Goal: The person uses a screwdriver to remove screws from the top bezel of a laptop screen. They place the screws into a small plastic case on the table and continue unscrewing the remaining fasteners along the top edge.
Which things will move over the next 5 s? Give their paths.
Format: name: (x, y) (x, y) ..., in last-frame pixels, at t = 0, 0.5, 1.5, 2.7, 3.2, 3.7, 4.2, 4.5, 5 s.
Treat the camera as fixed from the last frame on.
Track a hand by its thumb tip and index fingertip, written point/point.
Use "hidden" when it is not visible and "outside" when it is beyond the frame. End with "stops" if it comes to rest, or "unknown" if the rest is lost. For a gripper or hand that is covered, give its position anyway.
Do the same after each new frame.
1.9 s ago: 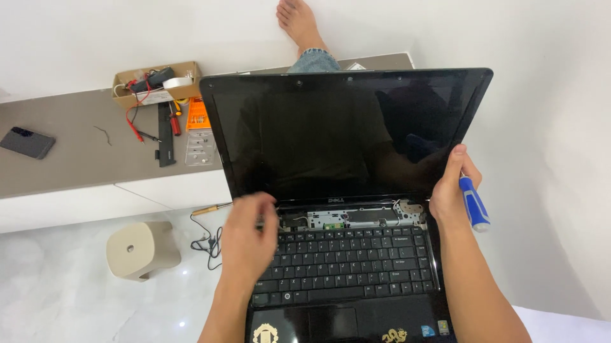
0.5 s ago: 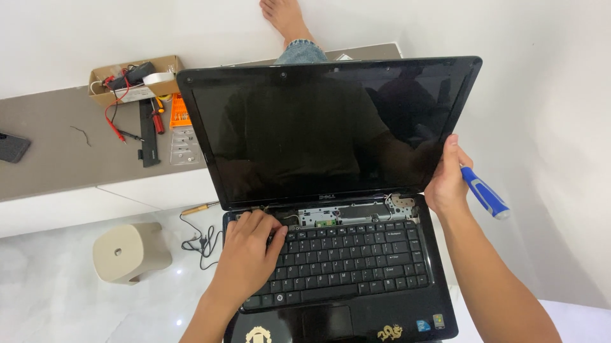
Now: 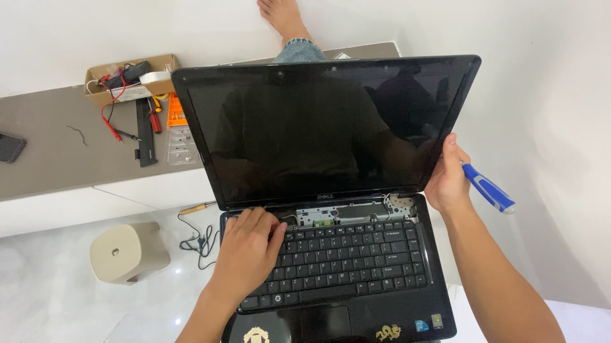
black Dell laptop: (329, 198) (336, 197) (333, 200) (338, 201) (316, 199) (311, 193) (313, 193) (320, 194) (326, 194)
blue and gray screwdriver: (486, 187) (486, 194) (485, 196) (491, 204) (533, 206) (314, 216) (255, 193) (254, 198) (257, 201)
left hand: (281, 226)/(276, 231) (216, 226)/(220, 218) (209, 224)/(226, 215) (207, 163)/(221, 160) (202, 163)/(222, 177) (204, 163)/(221, 168) (202, 161)/(224, 171) (208, 162)/(228, 168) (211, 163)/(231, 168)
right hand: (455, 137)/(434, 148) (458, 142)/(432, 139) (452, 146)/(438, 151) (458, 151)/(444, 153) (502, 164)/(477, 178) (297, 223)/(290, 220) (243, 192)/(247, 190) (241, 197)/(244, 199) (243, 200)/(248, 201)

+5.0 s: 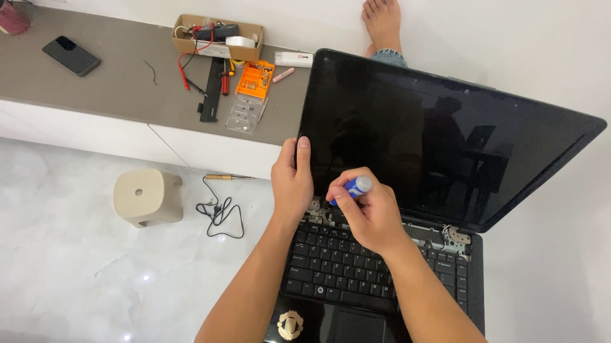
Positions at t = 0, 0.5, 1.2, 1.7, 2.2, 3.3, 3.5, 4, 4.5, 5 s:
blue and gray screwdriver: (347, 192) (352, 188) (347, 193) (339, 186) (326, 182) (334, 187) (326, 199) stops
right hand: (335, 188)/(337, 190) (340, 179)/(339, 186) (335, 189)/(335, 191) (332, 179)/(343, 176) (320, 173)/(342, 188) (324, 188)/(323, 166) (334, 193)/(322, 172) (331, 204)/(313, 182) (342, 192)/(314, 178) (342, 194)/(306, 184)

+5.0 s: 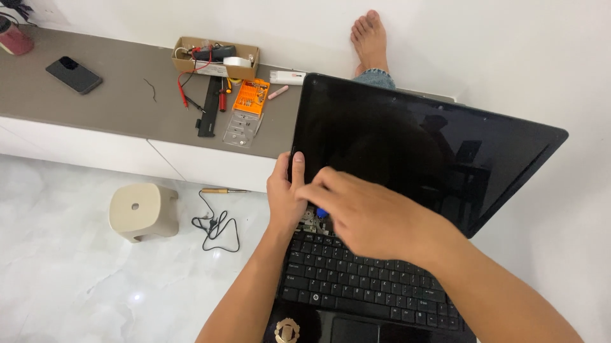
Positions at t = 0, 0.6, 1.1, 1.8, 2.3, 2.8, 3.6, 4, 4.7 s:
blue and gray screwdriver: (323, 211) (326, 208) (331, 208) (328, 210) (326, 216) (336, 204) (328, 198) (338, 201) (333, 205)
left hand: (297, 157)/(304, 163) (297, 158)/(306, 162) (299, 158)/(306, 159) (299, 157)/(307, 160) (302, 162)/(305, 165) (302, 157)/(309, 162) (302, 159)/(308, 161) (303, 158)/(305, 151) (302, 156)/(305, 149)
right hand: (336, 206)/(303, 197) (337, 198)/(322, 183) (338, 189)/(319, 158) (344, 212)/(304, 192) (327, 227)/(311, 209) (326, 182)/(335, 174) (294, 196)/(309, 188) (329, 198)/(325, 186) (329, 204)/(318, 171)

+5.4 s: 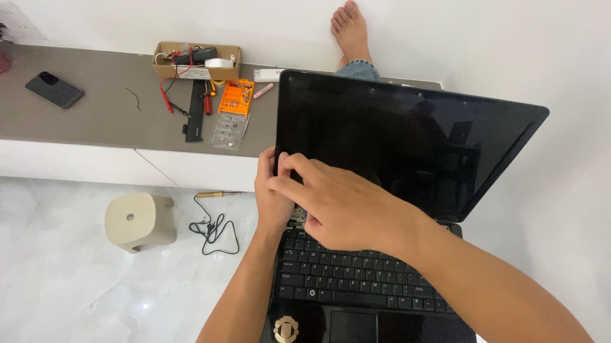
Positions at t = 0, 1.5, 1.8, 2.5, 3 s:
blue and gray screwdriver: hidden (316, 208) (313, 209) (324, 208) (350, 194)
left hand: (284, 158)/(288, 149) (282, 158)/(285, 151) (283, 158)/(285, 151) (281, 159)/(285, 152) (284, 161)/(274, 148)
right hand: (317, 209)/(281, 192) (332, 165)/(304, 206) (282, 205)/(280, 211) (313, 218)/(316, 212) (344, 202)/(339, 199)

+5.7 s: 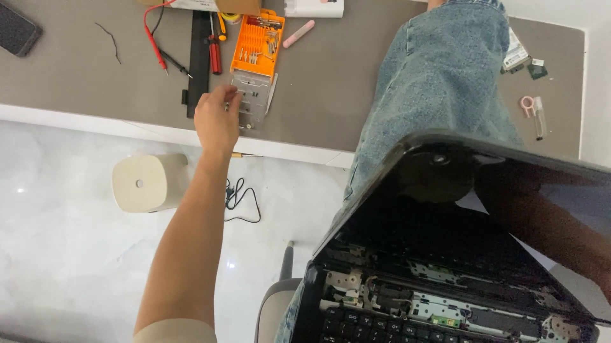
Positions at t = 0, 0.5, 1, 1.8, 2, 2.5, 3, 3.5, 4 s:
black Dell laptop: hidden hidden (475, 242) (527, 331) (523, 335) (522, 332) stops
left hand: (239, 98)/(234, 91) (235, 97)/(236, 88) (275, 254)/(291, 234) outside/(330, 306) outside/(329, 312) outside/(342, 341) outside/(338, 332) outside/(334, 320) outside/(339, 324)

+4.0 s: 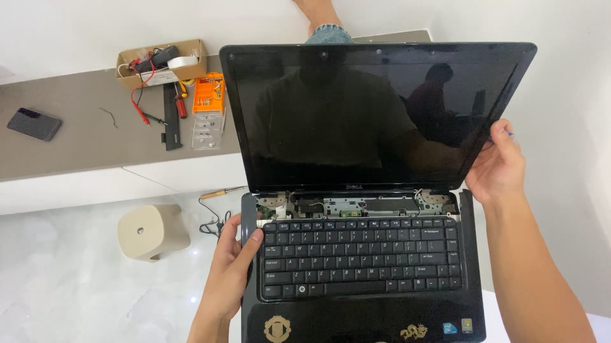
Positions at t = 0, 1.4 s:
blue and gray screwdriver: (511, 134) (490, 126)
left hand: (258, 233)/(261, 213) (253, 252)/(269, 238)
right hand: (499, 125)/(498, 130) (472, 125)/(468, 105)

